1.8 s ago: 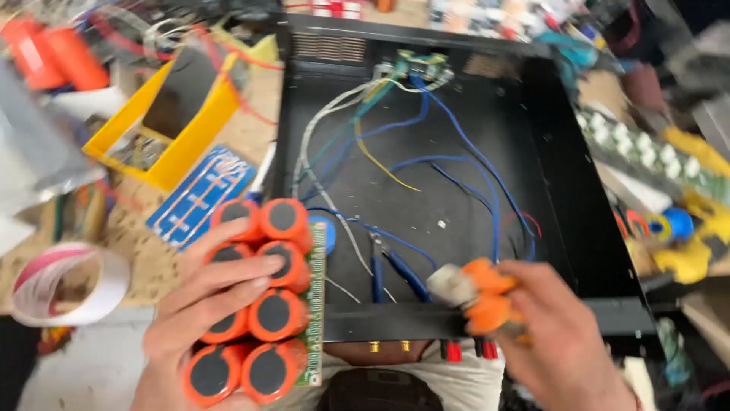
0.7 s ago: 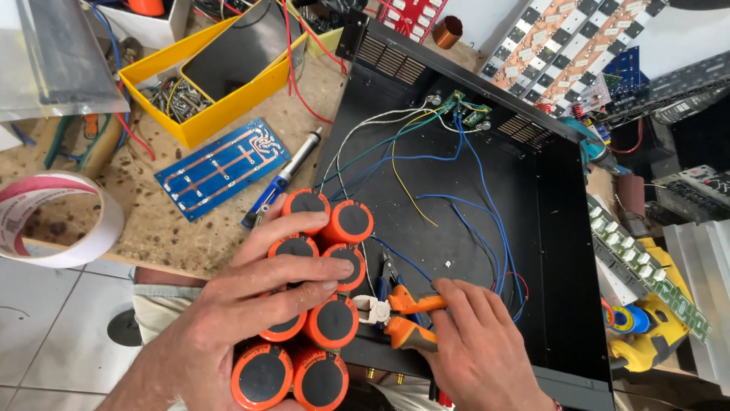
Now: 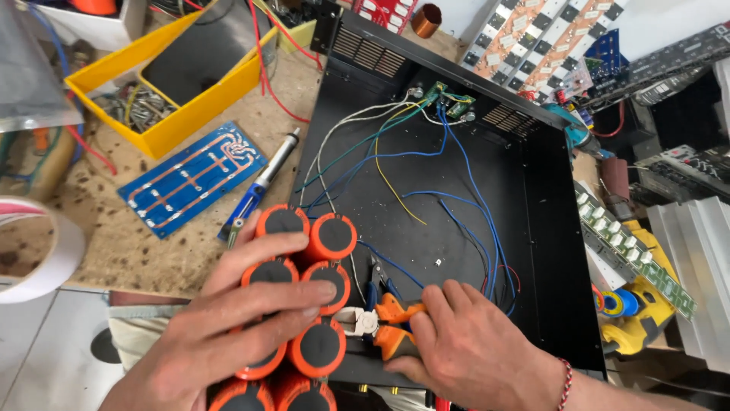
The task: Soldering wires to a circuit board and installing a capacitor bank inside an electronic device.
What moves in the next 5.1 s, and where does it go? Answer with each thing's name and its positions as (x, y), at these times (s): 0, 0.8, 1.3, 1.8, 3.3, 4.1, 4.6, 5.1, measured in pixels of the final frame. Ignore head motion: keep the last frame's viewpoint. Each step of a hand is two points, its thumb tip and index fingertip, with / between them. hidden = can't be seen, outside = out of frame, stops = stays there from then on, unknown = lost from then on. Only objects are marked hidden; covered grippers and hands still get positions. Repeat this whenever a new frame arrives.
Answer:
orange capacitor bank on green circuit board: (297, 317) (284, 317) (264, 259) (247, 299) stops
orange-handled cutting pliers: (390, 325) (389, 332) (622, 313) outside (677, 394) (463, 383) (441, 407) (423, 389)
small silver metal piece: (438, 261) (438, 261) (438, 261) (438, 261) (434, 262) (504, 408) outside hidden
left hand: (278, 398)/(321, 309) (300, 322)/(321, 302) (327, 227)/(335, 243) (460, 303)/(474, 273) (426, 255)/(429, 264) outside (437, 407)/outside (442, 408)/outside
right hand: (379, 369)/(430, 333) (377, 369)/(434, 337) (600, 341)/(612, 323) outside outside/(627, 405) (470, 389)/(451, 375) (451, 405)/(437, 383) (434, 400)/(426, 372)

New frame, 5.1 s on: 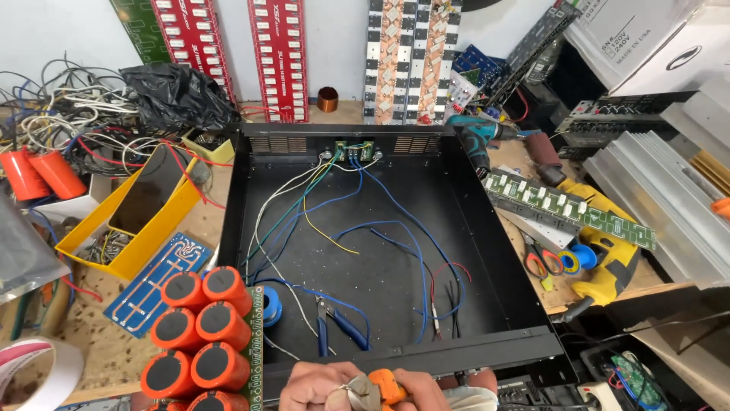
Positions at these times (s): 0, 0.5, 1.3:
left hand: (350, 383)/(352, 402) (353, 400)/(356, 402) (353, 382)/outside
right hand: (389, 395)/(388, 376) (408, 393)/(395, 378) (464, 383)/(380, 396)

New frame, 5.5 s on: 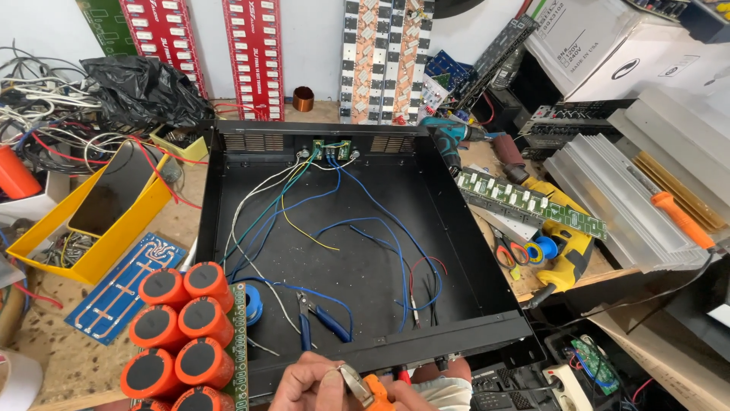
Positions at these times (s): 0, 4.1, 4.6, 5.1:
orange-handled cutting pliers: (374, 394) (333, 267) (341, 260) (307, 279)
right hand: (329, 370)/(399, 360) (336, 293)/(338, 247) (335, 287)/(337, 244) (306, 311)/(303, 252)

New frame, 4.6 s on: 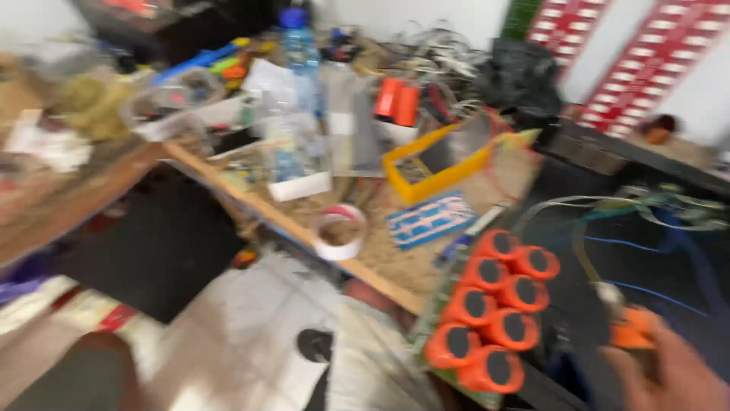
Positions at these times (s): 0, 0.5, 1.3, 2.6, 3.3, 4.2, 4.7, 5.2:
orange capacitor bank on green circuit board: (488, 314) (488, 314) (497, 285) (468, 289) (469, 298) (505, 357) stops
orange-handled cutting pliers: (630, 331) (604, 327) (575, 325) (560, 321) (562, 325) (593, 389) (590, 410) (593, 410)
right hand: (602, 351)/(635, 312) (585, 355)/(614, 297) (552, 349)/(584, 295) (540, 349)/(573, 288) (543, 354)/(570, 292) outside/(597, 350) outside/(604, 374) outside/(607, 372)

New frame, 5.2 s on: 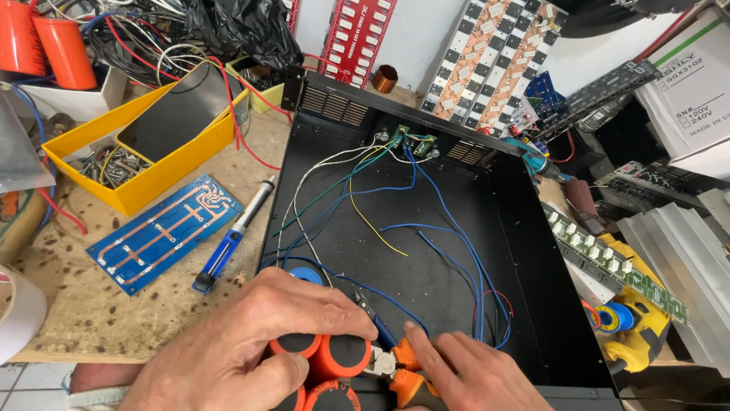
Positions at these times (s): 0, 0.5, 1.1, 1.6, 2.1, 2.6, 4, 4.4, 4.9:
orange capacitor bank on green circuit board: (318, 382) (322, 379) (325, 378) (317, 389) (311, 402) (316, 396) (309, 384) (331, 384) (326, 382)
orange-handled cutting pliers: (406, 370) (408, 377) (406, 372) (397, 377) (392, 375) (478, 272) (450, 273) (475, 278) (416, 346)
left hand: (274, 355)/(366, 340) (273, 348)/(366, 342) (295, 355)/(372, 331) (301, 371)/(373, 346) (298, 380)/(375, 353) (296, 371)/(376, 344) (316, 323)/(369, 302) (322, 347)/(380, 317) (312, 358)/(380, 329)
right hand: (411, 387)/(407, 325) (412, 359)/(422, 335) (424, 356)/(438, 345) (432, 362)/(434, 341) outside/(401, 310) (524, 313)/(496, 236) (443, 292)/(463, 268) (476, 298)/(506, 301) (433, 374)/(459, 347)

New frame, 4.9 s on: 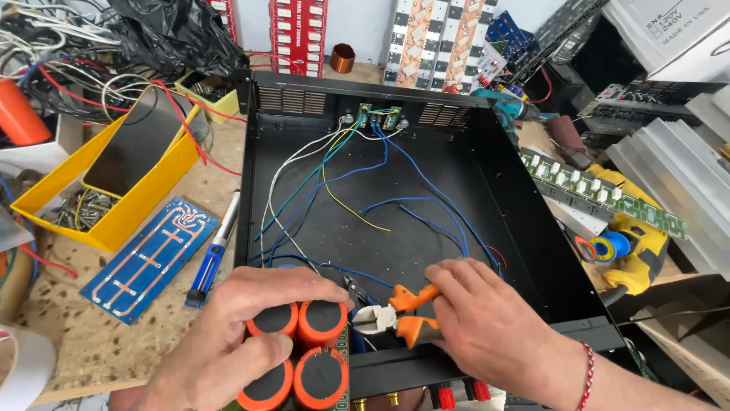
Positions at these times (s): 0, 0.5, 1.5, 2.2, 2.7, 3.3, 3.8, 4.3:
orange capacitor bank on green circuit board: (297, 368) (297, 365) (301, 355) (303, 329) (307, 339) (304, 370) (218, 337) (384, 285)
orange-handled cutting pliers: (406, 315) (405, 325) (398, 340) (396, 352) (406, 320) (446, 224) (456, 232) (554, 235)
left hand: (280, 349)/(343, 310) (282, 338)/(342, 305) (280, 342)/(340, 311) (295, 328)/(343, 305) (291, 335)/(345, 312) (281, 349)/(344, 307) (141, 286)/(184, 201) (321, 259)/(350, 174)
right hand: (427, 337)/(445, 308) (440, 317)/(442, 306) (436, 331)/(452, 340) (437, 342)/(456, 349) (450, 335)/(445, 316) (461, 239)/(474, 243) (452, 244)/(472, 229) (442, 250)/(387, 282)

